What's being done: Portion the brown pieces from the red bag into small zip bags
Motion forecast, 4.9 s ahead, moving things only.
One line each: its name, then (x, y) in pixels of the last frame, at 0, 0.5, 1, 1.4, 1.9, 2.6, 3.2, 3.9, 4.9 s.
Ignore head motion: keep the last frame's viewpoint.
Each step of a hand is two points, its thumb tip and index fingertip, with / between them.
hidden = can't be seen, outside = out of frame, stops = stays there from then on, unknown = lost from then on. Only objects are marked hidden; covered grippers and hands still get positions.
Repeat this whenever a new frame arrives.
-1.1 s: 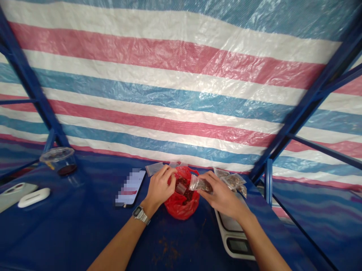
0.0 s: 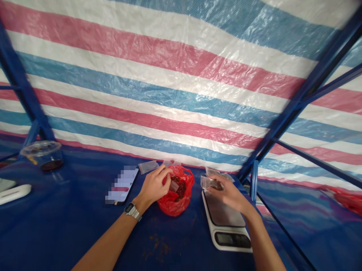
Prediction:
small zip bag of brown pieces: (210, 184) (223, 199) (223, 199) (223, 199) (222, 197) (188, 181) (222, 190) (224, 199) (224, 199)
right hand: (208, 188)/(206, 182) (236, 183)/(233, 179) (234, 188)/(228, 183) (228, 195)/(220, 187) (219, 206)/(215, 190) (187, 183)/(182, 174) (215, 194)/(212, 181) (239, 180)/(237, 176) (239, 181)/(235, 178)

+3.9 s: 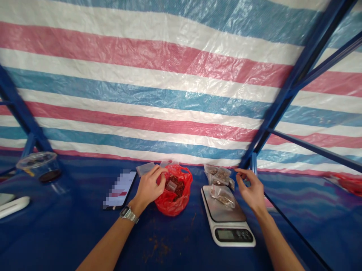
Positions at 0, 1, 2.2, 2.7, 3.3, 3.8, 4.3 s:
right hand: (237, 175)/(234, 171) (237, 176)/(233, 173) (239, 176)/(235, 173) (239, 176)/(235, 173) (239, 176)/(235, 174) (239, 175)/(234, 174) (216, 190)/(213, 181)

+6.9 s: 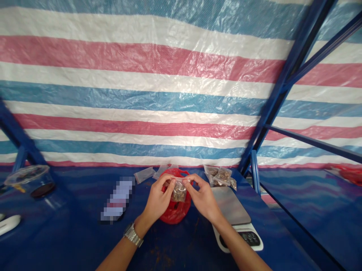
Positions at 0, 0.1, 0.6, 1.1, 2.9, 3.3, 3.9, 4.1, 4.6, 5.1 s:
small zip bag of brown pieces: (179, 190) (180, 190) (182, 192) (212, 174) (202, 171) stops
small clear zip bag: hidden hidden hidden hidden (156, 176) (162, 184) (166, 184) (162, 182) (168, 185) (170, 183)
small clear plastic scoop: hidden hidden hidden hidden (170, 191) (182, 186) (179, 189) (178, 188) (174, 183) (177, 181)
left hand: (175, 180)/(177, 181) (175, 181)/(178, 182) (178, 182)/(180, 183) (173, 180)/(174, 167) (160, 176)/(160, 173) (165, 189)/(164, 184) (173, 191)/(168, 184) (171, 185)/(167, 179) (173, 185)/(172, 182) (175, 185)/(175, 179)
right hand: (184, 179)/(182, 183) (184, 179)/(182, 183) (183, 181)/(182, 185) (213, 163)/(211, 163) (170, 191)/(170, 190) (188, 186)/(179, 184) (183, 193)/(174, 190) (181, 192)/(173, 189) (174, 185)/(168, 179) (175, 184)/(169, 177)

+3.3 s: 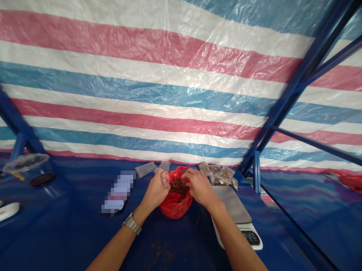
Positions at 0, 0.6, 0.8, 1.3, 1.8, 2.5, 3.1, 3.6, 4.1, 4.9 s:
small clear zip bag: (165, 179) (169, 180) (165, 177) (170, 181) (173, 178) (173, 179) (172, 180) (163, 183) (152, 169) (154, 173)
small clear plastic scoop: (184, 182) (181, 186) (181, 184) (178, 179) (181, 178) (180, 176) (180, 174) (186, 181) (183, 191) (185, 187)
red plastic bag of brown pieces: (176, 195) (176, 195) (176, 195) (176, 195) (176, 195) (176, 195) (176, 195) (176, 195) (177, 185) (181, 182)
left hand: (167, 184)/(167, 180) (175, 187)/(171, 179) (174, 181)/(169, 175) (175, 181)/(175, 178) (177, 181)/(178, 176) (182, 186)/(183, 173) (179, 183)/(181, 170) (172, 188)/(164, 185) (156, 180)/(155, 171) unknown
right hand: (190, 183)/(181, 181) (184, 190)/(176, 186) (182, 188)/(175, 185) (178, 181)/(172, 175) (178, 181)/(172, 173) (186, 177)/(174, 173) (187, 173)/(177, 168) (192, 184)/(183, 179) (184, 196)/(180, 190) (192, 194)/(183, 184)

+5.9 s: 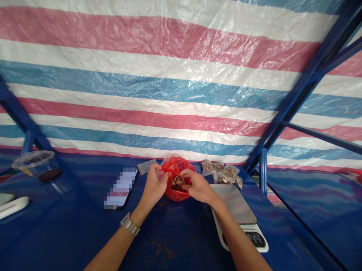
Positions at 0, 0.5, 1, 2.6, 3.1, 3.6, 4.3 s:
small clear zip bag: (159, 174) (172, 172) (171, 180) (162, 177) (159, 176) (164, 178) (171, 181)
small clear plastic scoop: (182, 181) (180, 172) (177, 181) (186, 184) (183, 186) (181, 178) (177, 176)
red plastic bag of brown pieces: (178, 179) (178, 179) (178, 179) (182, 181) (180, 178) (182, 186) (182, 186)
left hand: (166, 173)/(163, 170) (174, 178)/(173, 166) (178, 181)/(172, 169) (170, 184)/(166, 178) (171, 180)/(169, 180) unknown
right hand: (185, 187)/(179, 179) (181, 177)/(175, 167) (181, 183)/(168, 177) (191, 191)/(181, 183) (190, 192)/(177, 186) (183, 182)/(177, 177) (183, 178)/(169, 172)

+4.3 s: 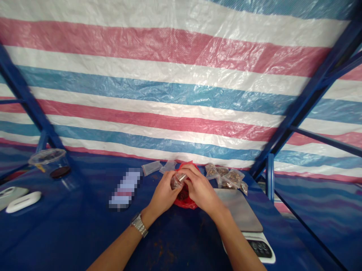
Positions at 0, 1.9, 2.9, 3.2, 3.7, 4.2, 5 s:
small clear zip bag: (175, 182) (164, 176) (162, 178) (169, 182) (168, 180) (167, 182) (174, 182)
small clear plastic scoop: (182, 178) (184, 192) (188, 188) (190, 183) (188, 183) (187, 187) (181, 177)
left hand: (182, 183)/(181, 177) (172, 178)/(170, 177) (172, 180)/(164, 181) (174, 189)/(173, 181) (177, 186)/(175, 180) (177, 183)/(175, 181) (181, 181)/(181, 179)
right hand: (187, 180)/(174, 173) (188, 197)/(177, 193) (192, 189)/(183, 183) (195, 188)/(189, 180) (192, 186)/(184, 180) (194, 192)/(182, 189) (186, 177)/(176, 171)

